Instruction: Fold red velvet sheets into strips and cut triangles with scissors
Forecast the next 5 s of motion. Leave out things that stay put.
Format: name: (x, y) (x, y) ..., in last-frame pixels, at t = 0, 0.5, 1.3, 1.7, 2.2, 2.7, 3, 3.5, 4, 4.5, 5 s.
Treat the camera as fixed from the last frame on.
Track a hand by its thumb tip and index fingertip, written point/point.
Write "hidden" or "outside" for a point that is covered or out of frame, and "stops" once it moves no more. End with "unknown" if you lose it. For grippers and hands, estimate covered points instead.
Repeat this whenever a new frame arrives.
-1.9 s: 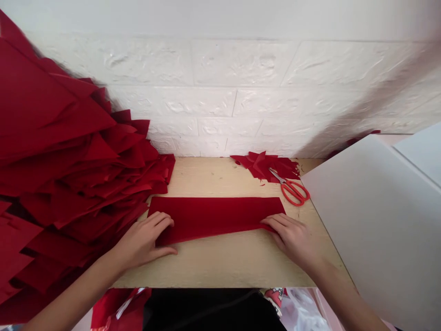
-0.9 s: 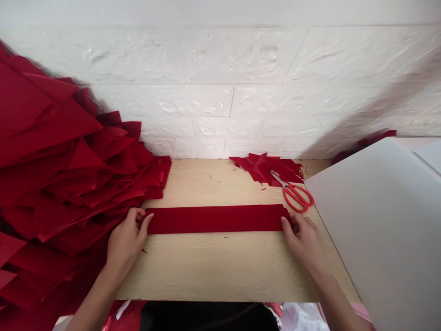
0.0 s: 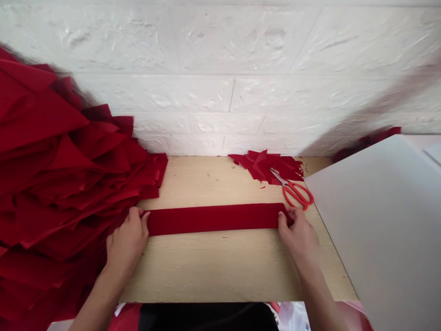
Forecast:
right hand: (281, 212)/(283, 211) (285, 213)/(289, 211) (284, 210)/(284, 208) (283, 210)/(282, 207) (282, 207)/(279, 205) (281, 206)/(281, 205) (277, 207)/(278, 202) (190, 227)/(197, 199) (264, 208)/(264, 186) (263, 211)/(263, 188) (264, 212)/(263, 190)

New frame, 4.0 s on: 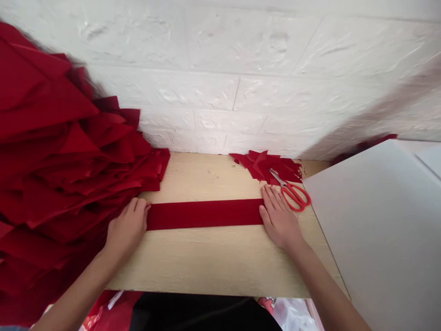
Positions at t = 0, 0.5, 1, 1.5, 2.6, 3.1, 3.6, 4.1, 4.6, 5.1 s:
left hand: (147, 206)/(146, 210) (146, 204)/(144, 205) (139, 206)/(141, 206) (247, 225)/(245, 202) (253, 227)/(253, 200) (261, 209)/(256, 200) (271, 200)/(272, 199) (271, 199)/(270, 199) (268, 199)/(267, 197) (267, 208)/(268, 211)
right hand: (262, 205)/(263, 184) (261, 208)/(262, 186) (262, 209)/(262, 188) (264, 209)/(264, 187) (286, 210)/(284, 216) (287, 210)/(283, 212) (288, 208)/(283, 207) (285, 205)/(280, 206) (286, 205)/(283, 209) (289, 216)/(281, 214)

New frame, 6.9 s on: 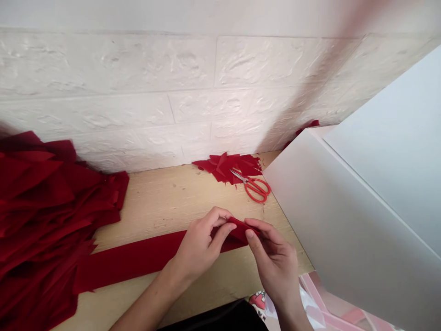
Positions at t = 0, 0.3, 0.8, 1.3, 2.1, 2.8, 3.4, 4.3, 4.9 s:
red velvet strip: (167, 251) (168, 247) (168, 249) (167, 248) (163, 247) (160, 249) (187, 244) (168, 236) (162, 239)
left hand: (232, 224)/(233, 222) (230, 223)/(232, 209) (229, 223)/(233, 212) (232, 216)/(237, 222) (231, 210)/(238, 217) (233, 215)/(241, 222) (202, 237)/(191, 242) (110, 232)/(103, 245) (223, 238)/(221, 211)
right hand: (246, 228)/(243, 221) (246, 227)/(247, 224) (245, 229)/(245, 228) (249, 228)/(249, 226) (248, 224)/(247, 222) (241, 226)/(240, 224) (266, 204)/(262, 213) (233, 204)/(236, 210) (235, 204)/(236, 209)

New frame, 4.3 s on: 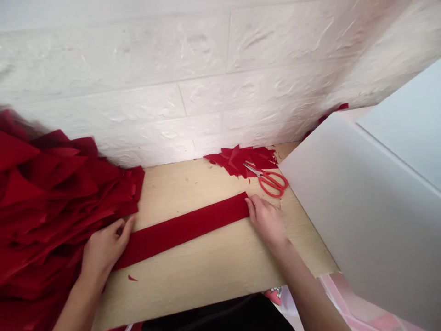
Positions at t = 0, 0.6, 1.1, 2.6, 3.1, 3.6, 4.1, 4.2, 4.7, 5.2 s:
red velvet strip: (183, 228) (177, 230) (179, 229) (154, 241) (157, 240) (158, 240) (156, 232) (156, 230) (147, 223) (166, 228)
red-handled scissors: (266, 178) (266, 178) (266, 178) (263, 178) (245, 205) (232, 221) (213, 232) (212, 225) (214, 216) (241, 174)
left hand: (130, 222)/(125, 234) (237, 232)/(234, 205) (118, 243)/(124, 222) (203, 193)/(200, 203) (204, 195)/(203, 201) (205, 196)/(203, 202) (203, 185)/(194, 197) (203, 183)/(193, 195) (194, 166)/(185, 179) (217, 190)/(216, 191)
right hand: (247, 198)/(250, 205) (249, 199)/(250, 204) (248, 199)/(248, 204) (269, 186)/(271, 181) (242, 218)/(242, 209) (229, 227)/(226, 224) (204, 244)/(212, 236) (202, 239)/(211, 231) (205, 226)/(213, 222) (217, 180)/(233, 180)

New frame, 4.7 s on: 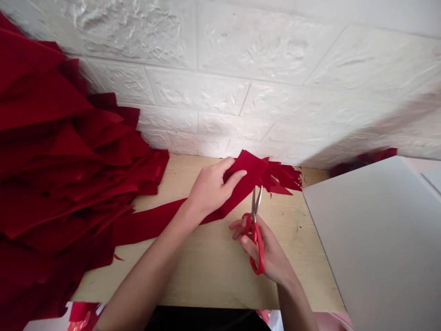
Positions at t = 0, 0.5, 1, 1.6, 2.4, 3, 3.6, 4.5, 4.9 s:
red velvet strip: (183, 214) (199, 224) (198, 226) (186, 237) (190, 229) (185, 227) (177, 225) (173, 208) (172, 208)
red-handled scissors: (255, 228) (305, 195) (296, 190) (284, 204) (280, 195) (275, 192) (271, 193) (271, 181) (270, 181)
left hand: (243, 171)/(229, 181) (262, 202)/(255, 201) (171, 225)/(160, 233) (124, 249)/(119, 258) (248, 210)/(237, 184) (227, 193)/(227, 193) (225, 188)/(223, 188) (222, 178)/(221, 178) (221, 179)/(221, 179)
right hand: (240, 234)/(241, 230) (265, 191)/(278, 195) (268, 187)/(279, 189) (259, 198)/(270, 198) (253, 192)/(263, 193) (252, 190)/(260, 192) (252, 187)/(259, 190) (251, 178)/(258, 181) (251, 179)/(258, 181)

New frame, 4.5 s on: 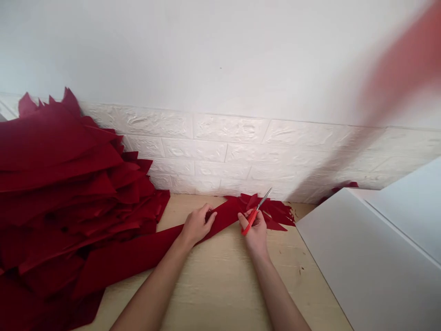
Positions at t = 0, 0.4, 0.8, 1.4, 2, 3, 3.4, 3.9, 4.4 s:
red velvet strip: (167, 245) (166, 244) (167, 243) (169, 245) (177, 246) (182, 261) (178, 252) (177, 249) (167, 256)
red-handled scissors: (255, 213) (254, 213) (256, 212) (261, 213) (262, 213) (265, 213) (260, 213) (249, 213) (255, 217)
left hand: (214, 213)/(213, 213) (213, 214)/(214, 214) (213, 214)/(214, 214) (215, 215)/(213, 219) (196, 226)/(187, 229) (157, 279)/(151, 264) (149, 282)/(137, 280) (123, 268)/(118, 260) (229, 213)/(228, 208)
right hand: (238, 211)/(246, 214) (238, 212)/(246, 214) (239, 211)/(247, 213) (244, 210)/(251, 213) (244, 212)/(253, 214) (246, 212)/(256, 214) (242, 213)/(252, 215) (237, 216)/(246, 217) (238, 215)/(247, 216)

